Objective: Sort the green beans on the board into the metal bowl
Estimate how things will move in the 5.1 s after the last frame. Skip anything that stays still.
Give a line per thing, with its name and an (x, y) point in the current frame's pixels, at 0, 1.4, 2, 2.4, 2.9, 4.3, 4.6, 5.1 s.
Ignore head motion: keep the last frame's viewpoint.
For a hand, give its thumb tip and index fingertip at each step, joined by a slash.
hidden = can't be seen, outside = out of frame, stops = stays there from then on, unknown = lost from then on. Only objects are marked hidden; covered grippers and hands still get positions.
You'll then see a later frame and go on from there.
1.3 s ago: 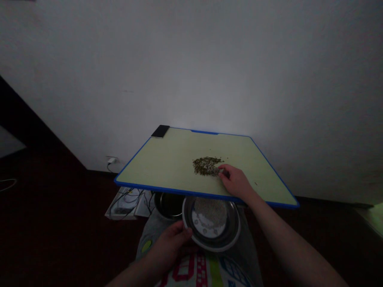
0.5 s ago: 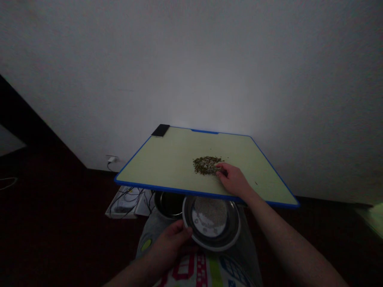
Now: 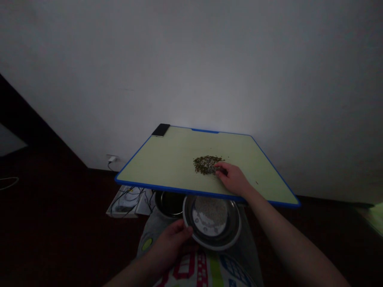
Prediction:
clear plastic scraper: (214, 169) (216, 169) (211, 168) (213, 168) (212, 168) (206, 169) (201, 173) (201, 180)
right hand: (217, 172)/(214, 168) (218, 171)/(214, 167) (214, 171)/(210, 165) (216, 171)/(213, 166) (214, 171)/(211, 166) (209, 171)/(204, 166) (206, 172)/(200, 167) (205, 178)/(199, 174)

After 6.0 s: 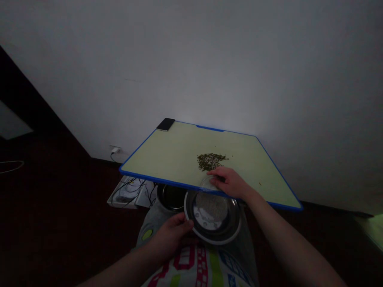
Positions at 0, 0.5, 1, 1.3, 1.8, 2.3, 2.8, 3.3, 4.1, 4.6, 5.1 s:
clear plastic scraper: (208, 182) (209, 185) (232, 176) (224, 178) (213, 170) (215, 168) (214, 167) (212, 165) stops
right hand: (212, 180)/(206, 175) (212, 185)/(206, 179) (238, 176)/(234, 170) (230, 178)/(225, 173) (213, 171)/(211, 164) (218, 171)/(215, 165) (216, 170)/(213, 164) (214, 167)/(211, 161) (214, 169)/(210, 163) stops

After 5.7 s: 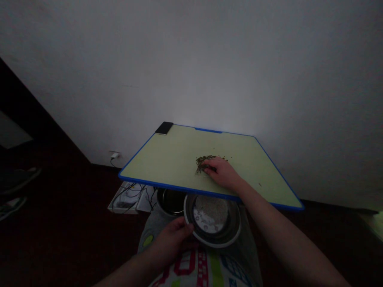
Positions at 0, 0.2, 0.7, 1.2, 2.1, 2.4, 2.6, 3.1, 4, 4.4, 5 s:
metal bowl with white rice: (212, 218) (213, 219) (214, 219) (214, 218) (215, 216) (231, 215) (235, 216) (235, 213) (234, 209) stops
metal bowl with green beans: (172, 200) (172, 200) (172, 200) (172, 200) (172, 200) (172, 200) (172, 200) (172, 200) (176, 200) (175, 200) (192, 211)
clear plastic scraper: (203, 168) (199, 173) (201, 181) (200, 181) (223, 189) (230, 182) (232, 176) (236, 172) (233, 172) stops
left hand: (196, 225)/(198, 223) (197, 225)/(198, 223) (197, 225)/(197, 223) (197, 225)/(197, 223) (197, 225)/(198, 222) (214, 218)/(213, 216) (220, 219)/(217, 217) unknown
right hand: (206, 170)/(201, 165) (204, 172)/(199, 168) (205, 179)/(199, 174) (204, 180)/(198, 176) (226, 190)/(220, 185) (235, 182)/(231, 177) (237, 178)/(234, 172) (241, 172)/(238, 168) (238, 172)/(235, 167) stops

